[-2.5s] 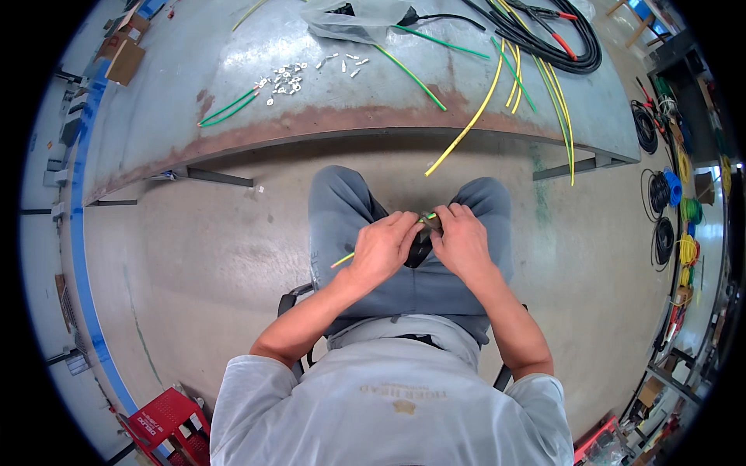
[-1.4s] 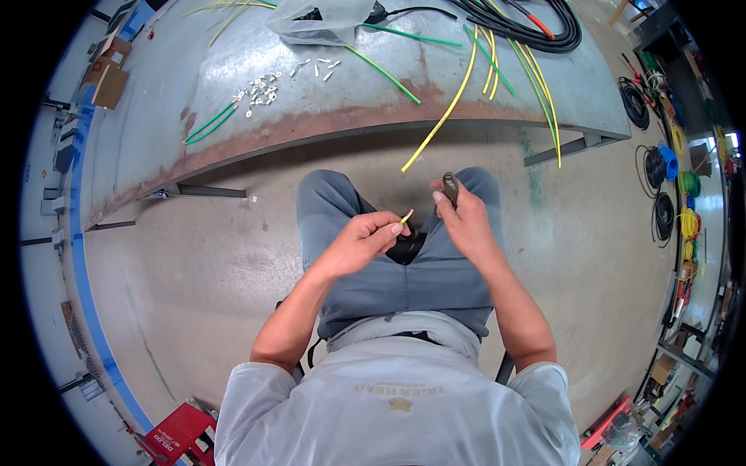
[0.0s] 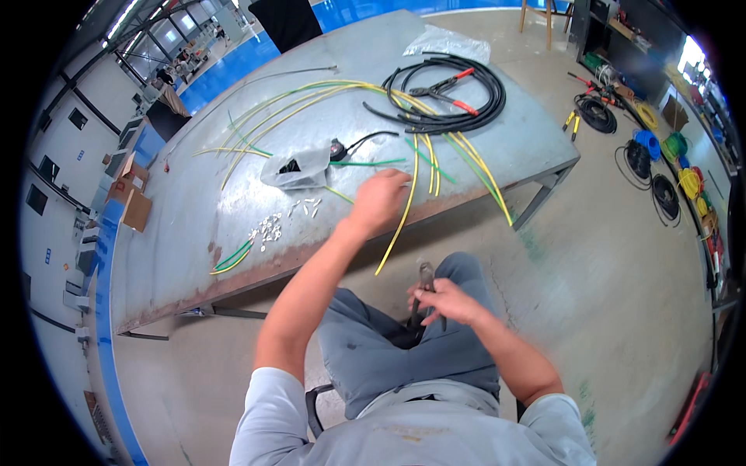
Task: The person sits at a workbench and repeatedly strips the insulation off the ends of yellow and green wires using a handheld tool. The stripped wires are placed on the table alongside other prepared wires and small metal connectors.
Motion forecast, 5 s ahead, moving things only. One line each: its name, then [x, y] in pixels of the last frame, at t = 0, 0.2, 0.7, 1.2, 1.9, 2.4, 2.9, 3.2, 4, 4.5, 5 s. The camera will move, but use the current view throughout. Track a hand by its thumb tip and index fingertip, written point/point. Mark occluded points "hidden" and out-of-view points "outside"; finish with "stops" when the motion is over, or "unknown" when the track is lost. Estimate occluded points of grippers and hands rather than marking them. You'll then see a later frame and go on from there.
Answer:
handheld wire stripping pliers: [427, 285] [428, 283] [432, 271] [409, 299] [411, 305] [410, 307] [415, 306] [417, 308] [420, 307] stops
short green-yellow wire: [430, 161] [429, 160] [399, 194] [367, 316] [363, 321] [365, 324] [366, 327] [369, 329] [384, 336] [382, 346] [381, 329]
left hand: [403, 192]/[406, 181] [436, 177]/[442, 172] [408, 201]/[408, 192] [394, 311]/[395, 298] [394, 317]/[394, 302] [395, 321]/[395, 305] [398, 322]/[398, 306] [403, 327]/[402, 312] [399, 314]/[408, 325] [408, 320]/[413, 333] [402, 313]/[404, 323]
right hand: [418, 291]/[410, 293] [416, 291]/[411, 292] [424, 276]/[420, 268] [415, 308]/[401, 274] [413, 307]/[392, 276] [413, 305]/[392, 276] [409, 305]/[401, 293] [402, 303]/[407, 300] [406, 303]/[417, 299] [402, 303]/[411, 298] [410, 320]/[420, 324]

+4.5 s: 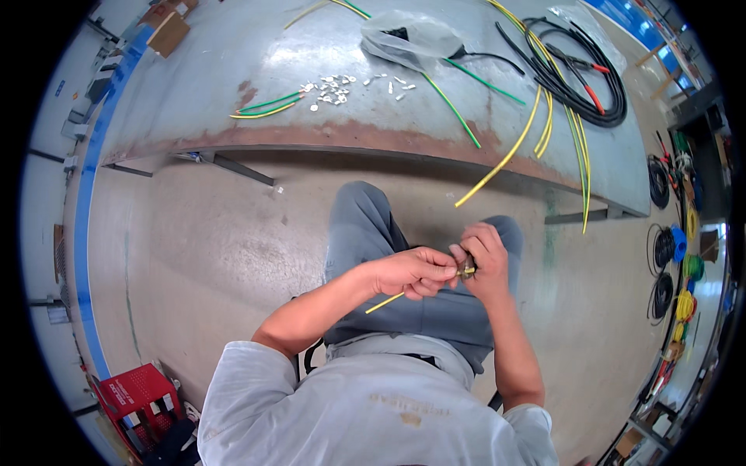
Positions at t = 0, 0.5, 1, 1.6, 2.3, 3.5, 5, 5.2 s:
handheld wire stripping pliers: [467, 266] [456, 261] [492, 235] [457, 255] [466, 262] [458, 250] stops
short green-yellow wire: [417, 288] [419, 265] [434, 260] [435, 269] [434, 237] [429, 250] [427, 261] [426, 263]
left hand: [454, 270]/[451, 285] [446, 257]/[439, 266] [446, 250]/[445, 268] [448, 261]/[441, 280] [414, 207]/[420, 205] [435, 240]/[444, 248] [451, 260]/[452, 253] [450, 262]/[454, 253]
right hand: [452, 246]/[464, 246] [442, 264]/[448, 272] [480, 227]/[481, 230] [462, 249]/[457, 240] [448, 250]/[439, 264] [451, 248]/[451, 243] [458, 256]/[458, 220] [458, 256]/[454, 228]

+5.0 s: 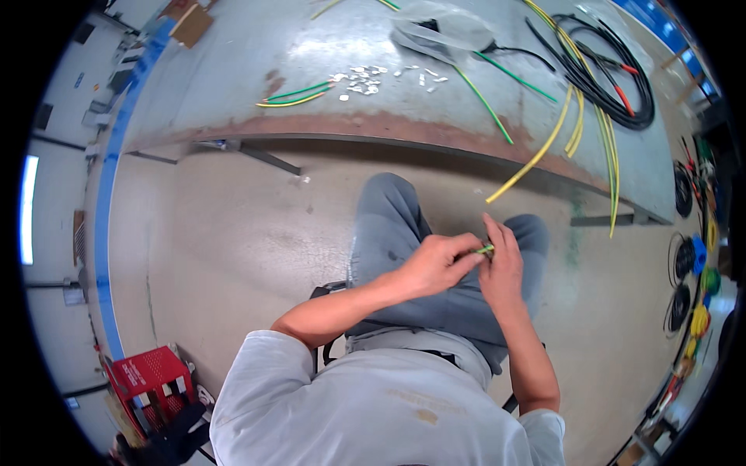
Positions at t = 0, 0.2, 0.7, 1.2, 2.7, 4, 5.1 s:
handheld wire stripping pliers: [488, 252] [489, 249] [489, 252] [489, 252] [487, 259] [503, 242] [508, 226]
short green-yellow wire: [457, 257] [456, 259] [467, 258] [470, 254] [466, 250] [303, 104] [303, 104]
short yellow-green wire: [577, 121] [577, 121] [577, 121] [577, 121] [577, 121] [577, 121] [584, 103]
left hand: [480, 258]/[481, 251] [479, 260]/[483, 250] [478, 264]/[482, 256] [477, 260]/[482, 249] [476, 256]/[477, 256] [359, 90]/[355, 81] [547, 100]/[551, 97]
right hand: [486, 254]/[488, 218] [486, 254]/[485, 225] [476, 242]/[488, 240] [479, 241]/[493, 241] [473, 258]/[480, 255] [491, 231]/[482, 245] [499, 226]/[495, 229]

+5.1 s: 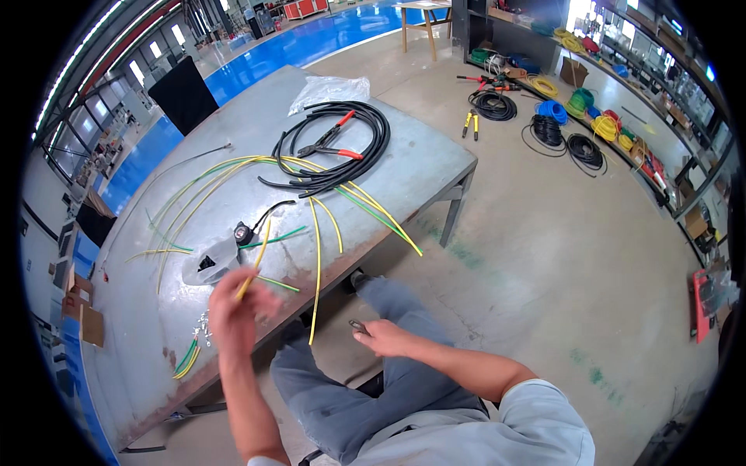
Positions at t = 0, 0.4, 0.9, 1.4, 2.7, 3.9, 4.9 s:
handheld wire stripping pliers: [360, 329] [363, 347] [345, 360] [351, 364] [348, 364] [352, 368] [350, 371]
short yellow-green wire: [256, 262] [295, 375] [325, 380] [324, 394] [324, 397] stops
left hand: [247, 281]/[257, 267] [299, 371]/[299, 368] [334, 373]/[335, 365] [341, 374]/[339, 368] [340, 378]/[337, 370] [343, 379]/[341, 374] [345, 384]/[342, 375]
right hand: [351, 337]/[358, 339] [351, 357]/[354, 356] [351, 365]/[336, 354] [361, 365]/[334, 344] [350, 363]/[326, 344] [353, 367]/[329, 351] [345, 372]/[340, 364]

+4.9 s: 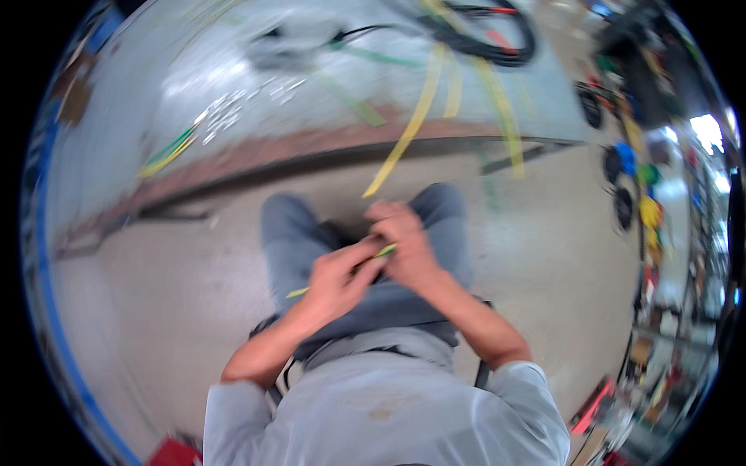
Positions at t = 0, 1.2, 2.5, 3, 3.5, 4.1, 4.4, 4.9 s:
handheld wire stripping pliers: [382, 246] [359, 221] [349, 222] [397, 188] [391, 207] [383, 233] [396, 224] [398, 223]
short yellow-green wire: [343, 273] [347, 231] [341, 235] [338, 254] [347, 243] [364, 255] [347, 258] [335, 206]
left hand: [379, 261]/[380, 248] [350, 233]/[352, 236] [351, 227]/[350, 238] [356, 230]/[364, 233] [359, 233]/[367, 228] [376, 244]/[387, 241] [347, 219]/[357, 214] [298, 193]/[300, 194]
right hand: [373, 243]/[377, 232] [357, 229]/[368, 222] [349, 236]/[355, 228] [385, 196]/[382, 198] [371, 220]/[373, 207] [380, 235]/[378, 226] [376, 226]/[377, 240] [378, 224]/[379, 240]

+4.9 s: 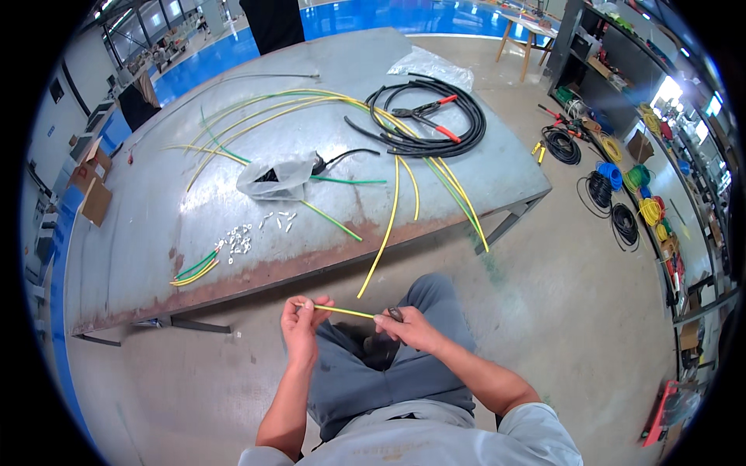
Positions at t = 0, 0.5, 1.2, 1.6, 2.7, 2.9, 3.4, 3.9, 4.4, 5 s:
handheld wire stripping pliers: [394, 316] [388, 329] [391, 316] [387, 321] [387, 322] [388, 322] [391, 324] [393, 321] [386, 324] [386, 329]
short yellow-green wire: [339, 310] [368, 341] [359, 349] [358, 354] [359, 356] [359, 356] [361, 356] [367, 344] [352, 348] [363, 349]
left hand: [308, 301]/[310, 302] [377, 344]/[378, 334] [371, 333]/[378, 325] [374, 332]/[380, 322] [375, 334]/[378, 327] [374, 334]/[378, 327] [379, 337]/[383, 328] [378, 329]/[376, 323] [377, 333]/[376, 331] [378, 337]/[384, 349]
right hand: [377, 320]/[381, 332] [375, 335]/[386, 338] [380, 323]/[379, 320] [385, 323]/[380, 302] [389, 327]/[373, 296] [388, 328]/[373, 296] [382, 325]/[382, 315] [392, 328]/[399, 321] [382, 323]/[389, 320] [381, 332]/[371, 321]

